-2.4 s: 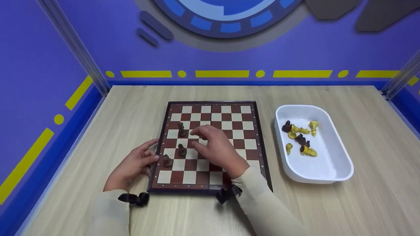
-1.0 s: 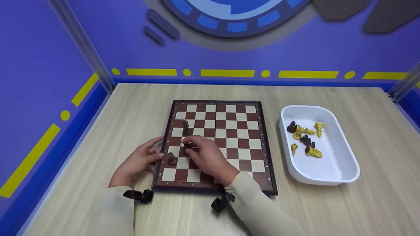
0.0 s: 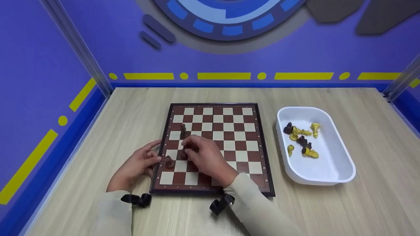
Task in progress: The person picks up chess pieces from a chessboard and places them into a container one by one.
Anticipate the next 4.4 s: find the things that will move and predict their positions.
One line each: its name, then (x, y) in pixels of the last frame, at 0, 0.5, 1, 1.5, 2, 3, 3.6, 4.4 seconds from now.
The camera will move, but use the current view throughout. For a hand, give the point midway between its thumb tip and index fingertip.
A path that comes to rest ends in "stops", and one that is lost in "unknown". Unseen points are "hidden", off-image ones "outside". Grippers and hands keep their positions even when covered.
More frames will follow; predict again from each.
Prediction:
dark brown chess piece: (185, 152) (186, 151) (192, 145) (205, 136) (222, 125) (242, 115) (255, 112) (269, 109)
right hand: (186, 149) (188, 147) (194, 141) (207, 133) (223, 122) (247, 111) (260, 108) (274, 105)

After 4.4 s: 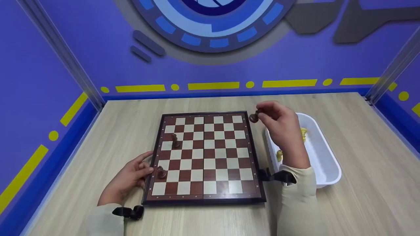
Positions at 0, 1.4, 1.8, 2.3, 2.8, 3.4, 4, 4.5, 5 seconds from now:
dark brown chess piece: (255, 117) (274, 118) (279, 120) (285, 122) (292, 124) (293, 126) (286, 152) stops
right hand: (260, 113) (276, 114) (280, 116) (288, 116) (296, 116) (298, 117) (295, 116) (289, 115) (276, 115)

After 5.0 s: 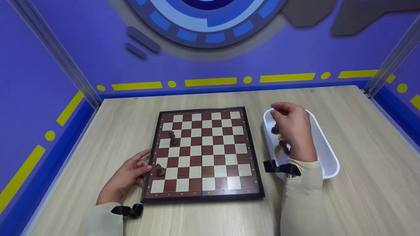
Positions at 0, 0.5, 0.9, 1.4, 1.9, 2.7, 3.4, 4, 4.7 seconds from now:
right hand: (273, 110) (262, 112) (252, 114) (239, 119) (227, 124) (213, 132) (204, 139) (190, 145) (177, 155)

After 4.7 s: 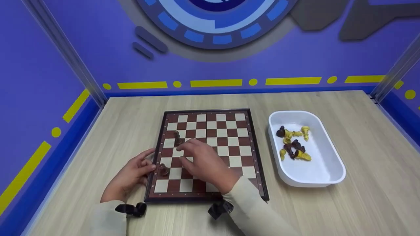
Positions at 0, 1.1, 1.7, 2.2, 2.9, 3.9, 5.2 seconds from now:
dark brown chess piece: (164, 170) (164, 170) (163, 170) (164, 169) (164, 168) (170, 162) (181, 155)
right hand: (181, 156) (164, 169) (163, 169) (163, 169) (163, 166) (169, 160) (182, 152)

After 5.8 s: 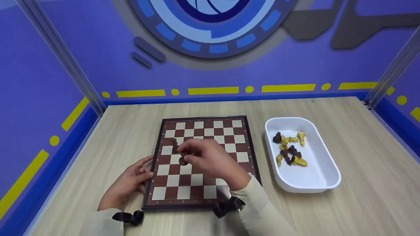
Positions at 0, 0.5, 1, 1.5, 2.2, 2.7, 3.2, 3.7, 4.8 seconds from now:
dark brown chess piece: (184, 159) (189, 155) (198, 149) (205, 144) (213, 139) (218, 136) (224, 133) (232, 130) (249, 124)
right hand: (184, 157) (189, 153) (198, 146) (207, 141) (215, 136) (221, 133) (228, 130) (235, 127) (253, 121)

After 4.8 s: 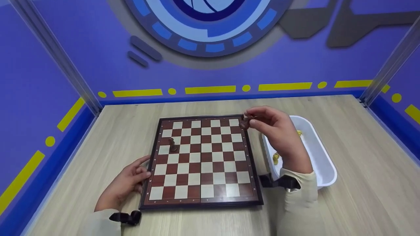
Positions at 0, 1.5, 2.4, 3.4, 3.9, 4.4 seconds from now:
dark brown chess piece: (245, 123) (263, 119) (269, 120) (275, 123) (277, 125) (274, 137)
right hand: (250, 120) (268, 116) (273, 116) (278, 119) (279, 120) (282, 119)

